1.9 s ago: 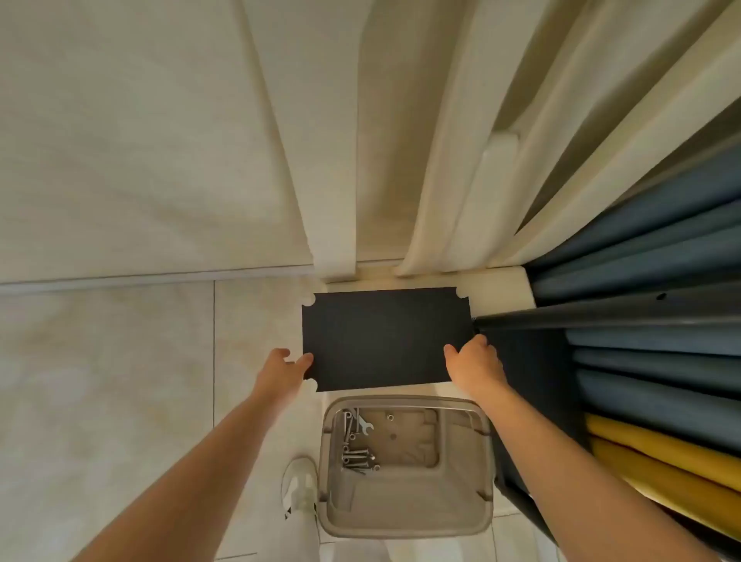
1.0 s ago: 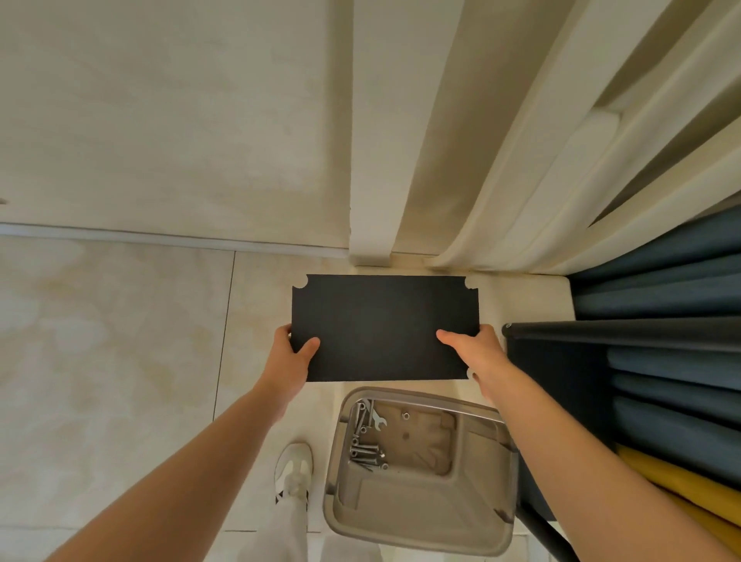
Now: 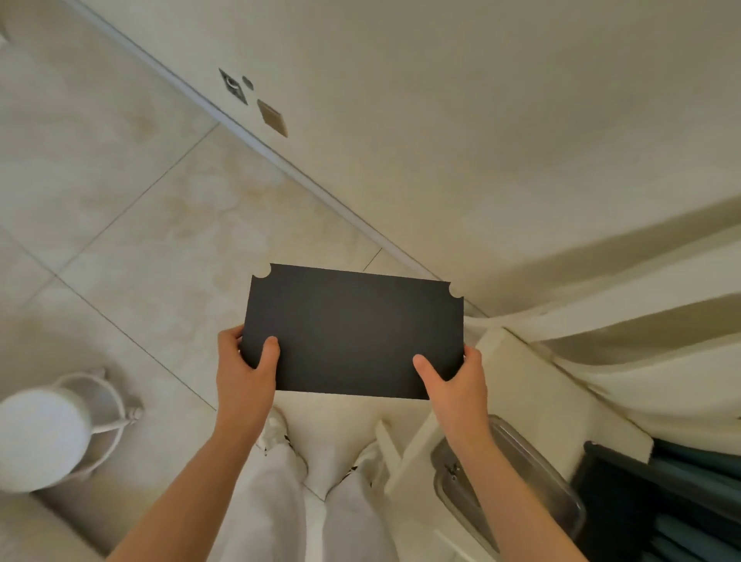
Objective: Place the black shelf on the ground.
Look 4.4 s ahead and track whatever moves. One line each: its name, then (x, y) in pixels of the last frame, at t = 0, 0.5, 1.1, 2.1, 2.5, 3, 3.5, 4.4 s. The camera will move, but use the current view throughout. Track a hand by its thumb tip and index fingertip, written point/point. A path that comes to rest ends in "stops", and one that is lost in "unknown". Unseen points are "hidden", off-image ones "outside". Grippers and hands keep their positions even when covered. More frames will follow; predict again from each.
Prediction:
black shelf panels with notched corners: (353, 331) (118, 303) outside (50, 179) (95, 201) (110, 205) stops
left hand: (268, 336)/(251, 328) (6, 347)/outside outside (17, 217)/(21, 227) (73, 231)/(74, 239) (87, 232)/(89, 236) (92, 234)/(78, 240) outside
right hand: (416, 356)/(446, 338) (206, 298)/(256, 266) (19, 131)/(70, 101) (78, 159)/(92, 149) (118, 181)/(125, 174) (137, 188)/(145, 178) (144, 187)/(149, 174) outside

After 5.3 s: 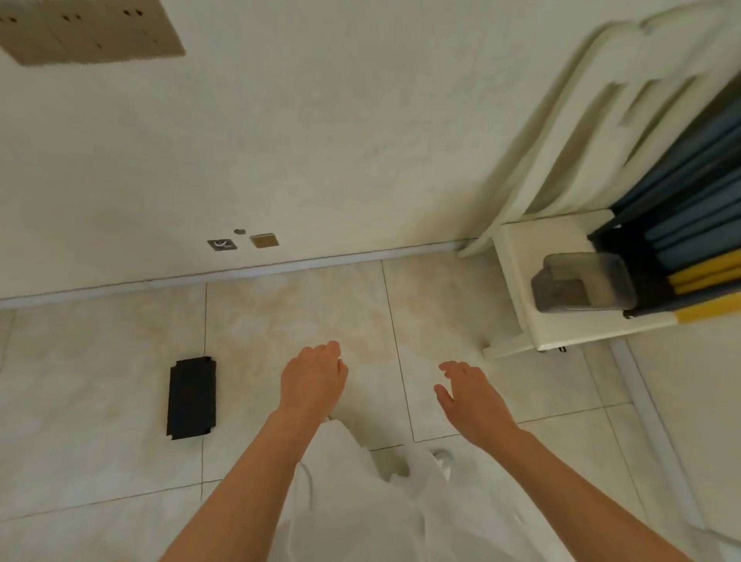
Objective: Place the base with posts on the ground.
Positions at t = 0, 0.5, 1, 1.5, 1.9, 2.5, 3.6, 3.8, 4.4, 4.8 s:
black base with four posts: (634, 264) (634, 264) (634, 264) (634, 264) (638, 271) (636, 270) outside (737, 322) (624, 386) (516, 430)
left hand: (334, 352)/(334, 349) (607, 397)/(600, 384) outside outside outside outside outside outside outside outside
right hand: (437, 379)/(440, 360) (689, 427)/(688, 410) outside outside outside outside outside outside outside outside

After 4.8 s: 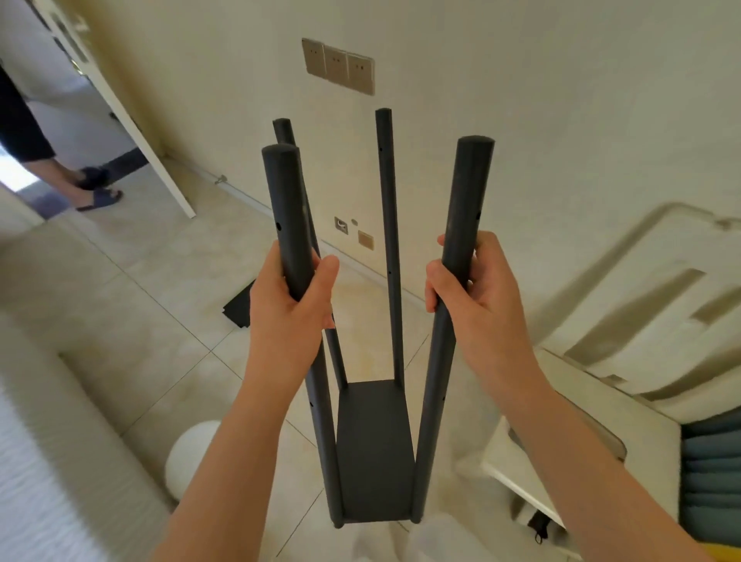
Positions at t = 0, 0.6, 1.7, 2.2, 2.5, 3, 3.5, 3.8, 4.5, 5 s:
black base with four posts: (375, 447) (346, 355) (300, 302) (299, 315) (304, 319) (314, 320) (328, 319) (333, 315) stops
left hand: (328, 258)/(319, 268) (260, 166)/(258, 168) (252, 171)/(251, 171) (251, 216)/(251, 216) (261, 242)/(260, 240) (273, 258)/(274, 254) (284, 264)/(288, 258) (290, 264)/(292, 261) (281, 274)/(285, 269) (268, 246)/(280, 240)
right hand: (429, 262)/(436, 246) (323, 153)/(331, 145) (279, 180)/(283, 174) (281, 222)/(286, 217) (289, 252)/(292, 246) (299, 271)/(299, 260) (311, 276)/(314, 269) (316, 277)/(320, 270) (311, 291)/(320, 284) (303, 274)/(313, 276)

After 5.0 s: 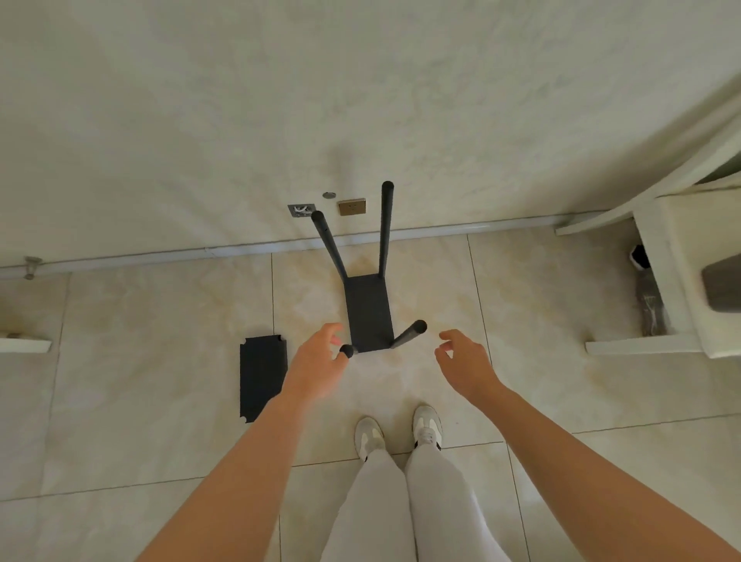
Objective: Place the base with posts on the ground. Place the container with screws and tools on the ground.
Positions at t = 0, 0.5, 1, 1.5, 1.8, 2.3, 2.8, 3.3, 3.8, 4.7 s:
translucent plastic container with screws and wrench: (725, 284) (725, 284) (725, 284) (725, 284) (725, 284) (725, 284) (724, 297) (731, 291) outside (615, 482)
left hand: (341, 349)/(341, 322) (438, 376)/(437, 358) (675, 421)/(661, 403) outside outside outside outside/(718, 273) outside/(734, 277) outside outside
right hand: (440, 346)/(441, 332) (586, 427)/(575, 403) outside outside outside outside outside outside outside outside/(729, 436)

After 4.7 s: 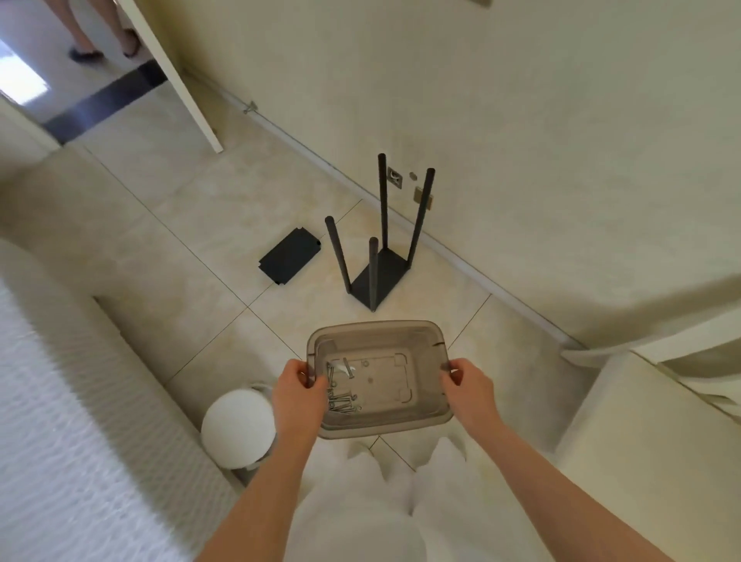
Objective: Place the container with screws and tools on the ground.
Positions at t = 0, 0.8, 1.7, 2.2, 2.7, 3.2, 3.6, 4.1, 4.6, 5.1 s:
translucent plastic container with screws and wrench: (380, 378) (326, 267) (371, 271) (409, 320) (413, 334) (408, 335) (406, 334) (412, 334) (415, 332) (402, 332)
left hand: (318, 378)/(315, 379) (276, 269)/(271, 269) (343, 239)/(333, 236) (387, 297)/(380, 297) (393, 326)/(389, 328) (389, 334)/(386, 339) (390, 329)/(384, 326) (397, 320)/(397, 320) (398, 320)/(398, 316) (359, 301)/(359, 303)
right hand: (445, 371)/(443, 368) (381, 260)/(382, 260) (414, 304)/(418, 308) (454, 342)/(454, 343) (448, 342)/(449, 340) (442, 337)/(443, 333) (427, 347)/(442, 349) (421, 348)/(433, 349) (426, 347)/(442, 349) (397, 312)/(407, 304)

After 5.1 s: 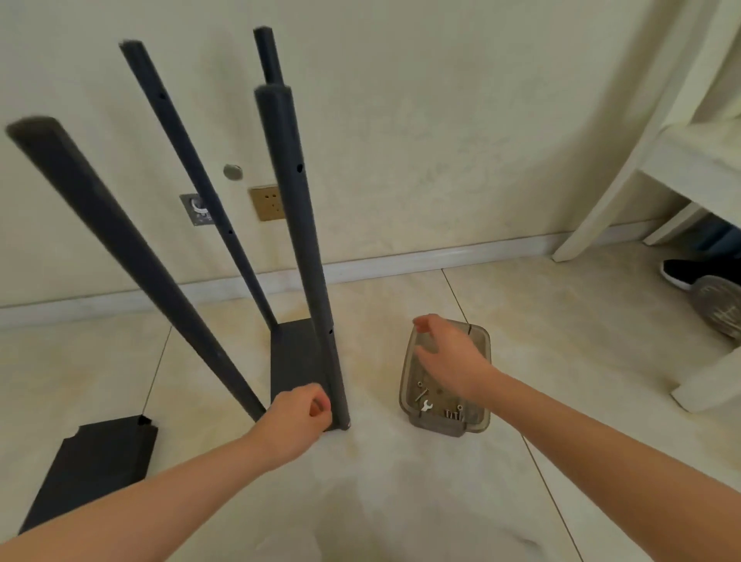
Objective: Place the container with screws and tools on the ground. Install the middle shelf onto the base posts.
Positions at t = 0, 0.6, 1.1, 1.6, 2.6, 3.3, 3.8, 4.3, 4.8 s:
black base with four posts: (303, 371) (303, 377) (304, 382) (302, 406) (295, 402) (288, 407) (295, 401) stops
left hand: (326, 410)/(328, 414) (206, 358)/(192, 341) (214, 327)/(204, 322) (172, 333)/(147, 303) (124, 367)/(119, 314) (128, 356)/(130, 338) (121, 331)/(113, 312) (60, 373)/(78, 358) outside
right hand: (417, 343)/(414, 318) (311, 284)/(314, 259) (312, 300)/(308, 277) (193, 368)/(189, 331) (243, 309)/(266, 311) (349, 265)/(359, 243) (355, 274)/(364, 249) (296, 358)/(305, 350) (187, 469)/(191, 475)

